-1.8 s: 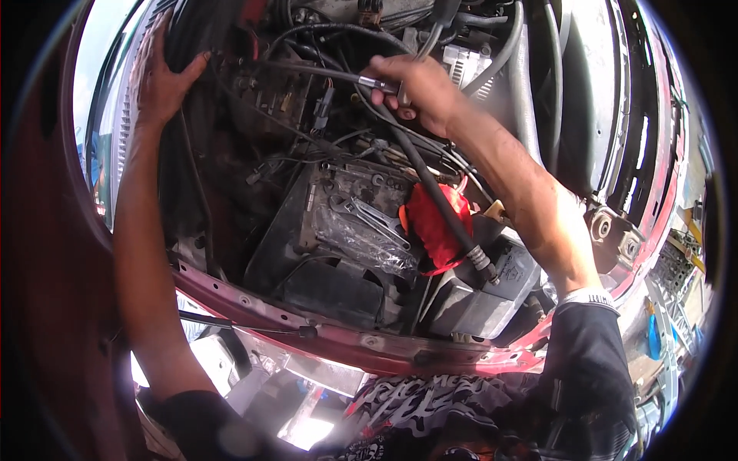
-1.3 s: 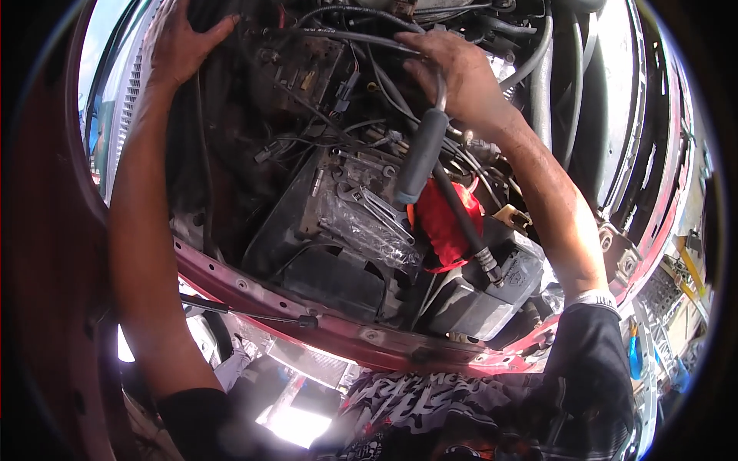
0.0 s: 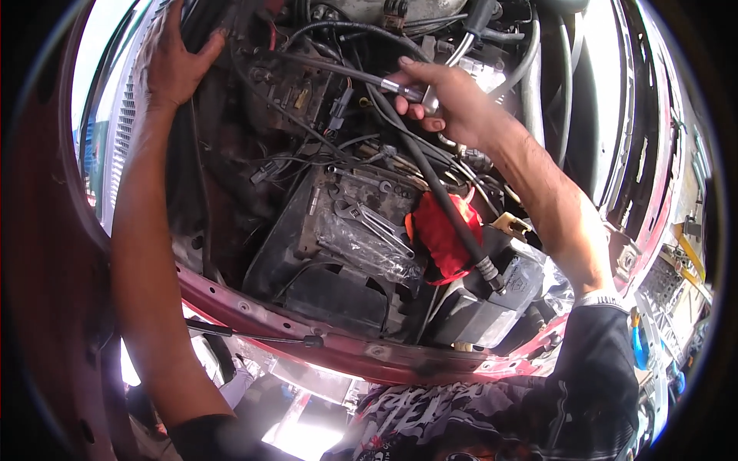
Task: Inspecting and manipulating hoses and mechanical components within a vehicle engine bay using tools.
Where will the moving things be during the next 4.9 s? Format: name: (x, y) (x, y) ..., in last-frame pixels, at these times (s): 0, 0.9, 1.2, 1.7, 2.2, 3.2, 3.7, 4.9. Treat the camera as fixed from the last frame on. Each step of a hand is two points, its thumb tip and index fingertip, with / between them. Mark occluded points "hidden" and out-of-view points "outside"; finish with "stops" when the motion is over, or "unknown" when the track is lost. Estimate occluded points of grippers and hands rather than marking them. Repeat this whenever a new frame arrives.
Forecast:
ratchet wrench with long extension: (429, 98) (424, 104) (423, 86) (416, 96) (418, 86) (428, 79) (421, 80) (409, 91)
right hand: (398, 70)/(396, 77) (392, 73)/(389, 77) (394, 69)/(388, 82) (392, 87)/(384, 63) (397, 71)/(379, 74) (398, 58)/(386, 58) (387, 69)/(387, 50) (387, 85)/(381, 59)

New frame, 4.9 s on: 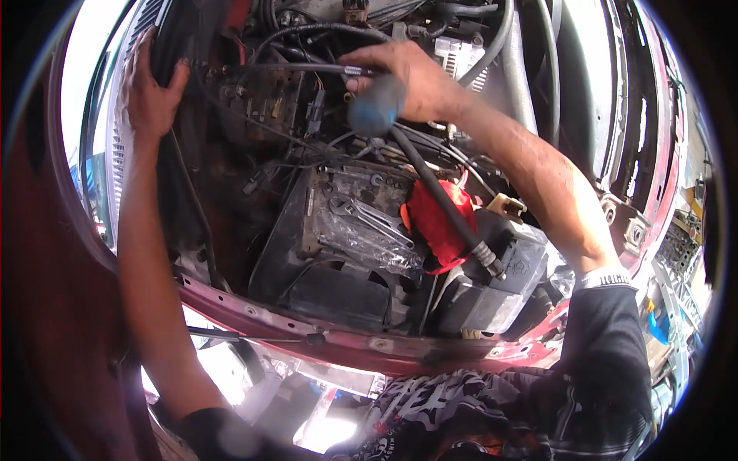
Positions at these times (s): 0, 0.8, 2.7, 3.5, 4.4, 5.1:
ratchet wrench with long extension: (378, 83) (508, 243) (425, 228) stops
thin dark rubber hose: hidden hidden (354, 86) (437, 156) (535, 167) (479, 157)
left hand: (182, 58)/(156, 28) (184, 46)/(157, 23) (391, 122)/(396, 113) (403, 148)/(408, 134) (413, 171)/(415, 165) (433, 176)/(429, 178)
right hand: (353, 81)/(345, 56) (481, 249)/(469, 225) (454, 231)/(460, 202) (458, 227)/(474, 186) (597, 198)/(587, 186) (509, 192)/(514, 192)

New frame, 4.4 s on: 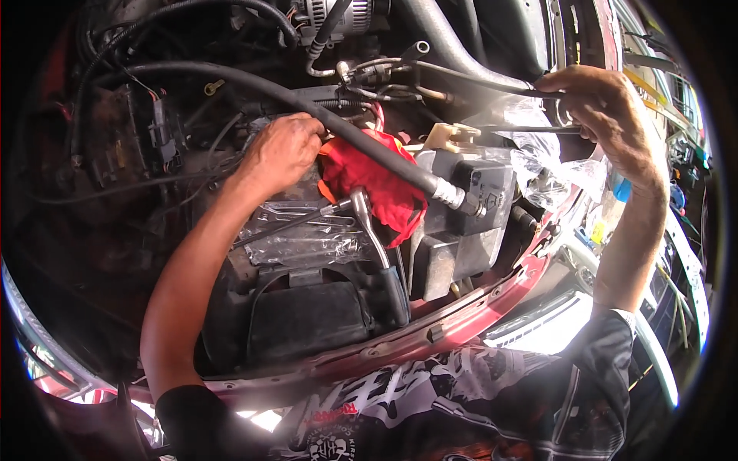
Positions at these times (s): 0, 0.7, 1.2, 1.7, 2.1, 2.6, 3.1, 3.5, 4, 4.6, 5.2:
thick black hose with metal fitting: (307, 107) (307, 107) (307, 107) (307, 107) (306, 89) (312, 86) stops
thin dark rubber hose: (473, 78) (389, 88) (370, 95) (340, 101) (308, 109) (164, 184) (196, 284) (235, 263) hidden hidden (181, 317)
left hand: (315, 139)/(314, 130) (341, 132)/(337, 135) (367, 137)/(371, 134) (367, 132)/(370, 126) (293, 120)/(276, 122) (133, 195)/(128, 170) (89, 231)/(95, 214) (91, 231)/(107, 212) (69, 267)/(68, 242) (83, 323)/(81, 301) (120, 319)/(122, 313)
right hand: (572, 99)/(552, 86) (445, 117)/(450, 115) (409, 131)/(394, 133) (403, 122)/(392, 125) (396, 105)/(378, 76) (191, 251)/(166, 176) (252, 303)/(244, 287) (300, 350)/(283, 336) (289, 325)/(267, 317) (159, 368)/(148, 353) (213, 315)/(202, 301)

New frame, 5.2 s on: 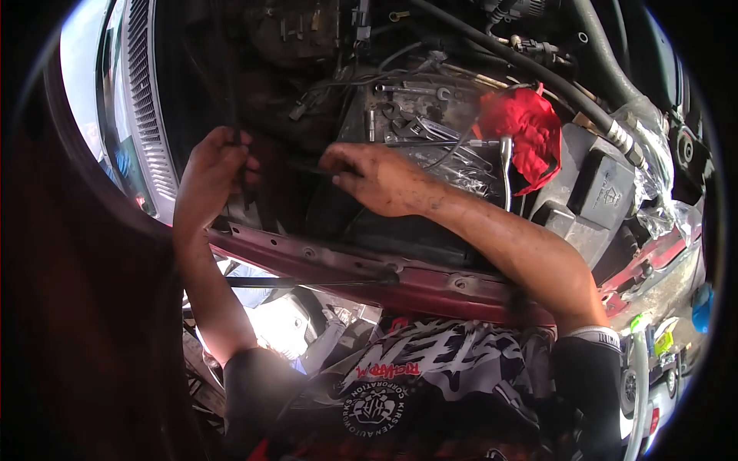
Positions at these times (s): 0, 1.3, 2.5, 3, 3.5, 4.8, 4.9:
left hand: (245, 144)/(249, 142) (276, 168)/(276, 129) (353, 106)/(349, 94) (358, 67)/(356, 62) (381, 64)/(389, 74) (374, 68)/(375, 74) (371, 64)/(376, 67)
right hand: (337, 180)/(332, 166) (522, 62)/(510, 47) (461, 74)/(454, 72) (445, 72)/(439, 75) (438, 75)/(438, 77) (423, 76)/(434, 82) (429, 69)/(445, 74)

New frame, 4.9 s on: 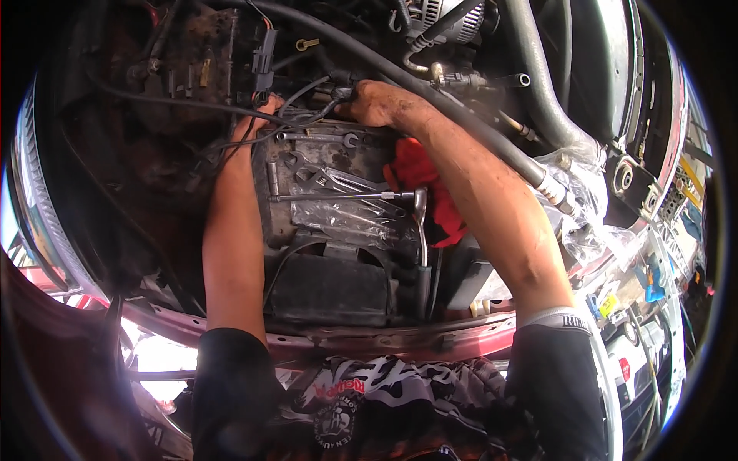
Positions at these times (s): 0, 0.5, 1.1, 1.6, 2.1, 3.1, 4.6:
long thin black cable: (175, 101) (175, 101) (175, 101) (175, 101) (175, 101) (175, 101) (94, 179)
left hand: (275, 98)/(280, 101) (252, 107)/(253, 110) (232, 142)/(228, 142) (230, 155)/(223, 154) (229, 152)/(239, 157) (240, 189)/(237, 177) (107, 237)/(91, 228)
right hand: (337, 107)/(354, 109) (381, 139)/(375, 133) (455, 194)/(448, 167) (441, 209)/(434, 179) (438, 209)/(432, 175) (442, 207)/(434, 173) (442, 205)/(437, 171)

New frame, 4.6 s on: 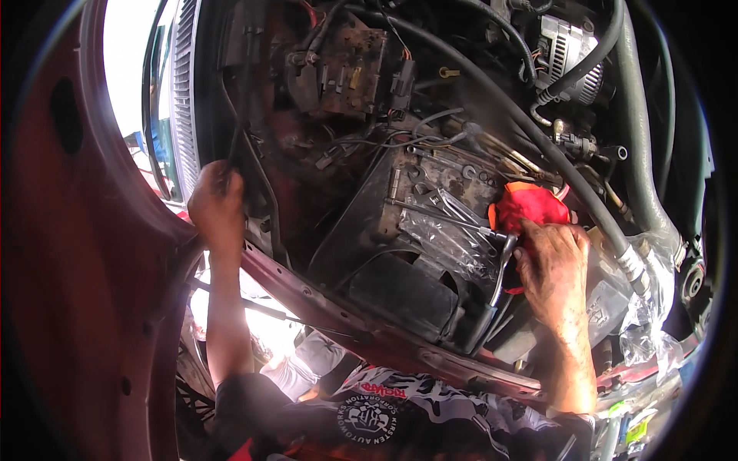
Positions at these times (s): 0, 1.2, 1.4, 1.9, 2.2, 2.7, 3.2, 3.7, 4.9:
long thin black cable: (240, 127) (248, 117) (326, 100) (326, 100) (310, 108) (326, 18) (265, 60) (252, 93) (272, 97)
left hand: (234, 174)/(222, 161) (262, 172)/(248, 163) (283, 164)/(263, 146) (213, 186)/(208, 173) (247, 172)/(236, 130) (221, 169)/(212, 140) (225, 168)/(216, 140) (231, 170)/(217, 142) (232, 170)/(220, 140)
right hand: (526, 255)/(531, 222) (526, 256)/(530, 223) (524, 260)/(530, 225) (439, 190)/(446, 136) (319, 133)/(335, 122) (316, 29)/(314, 41) (263, 67)/(275, 65) (246, 139)/(273, 138) (254, 120)/(282, 85)

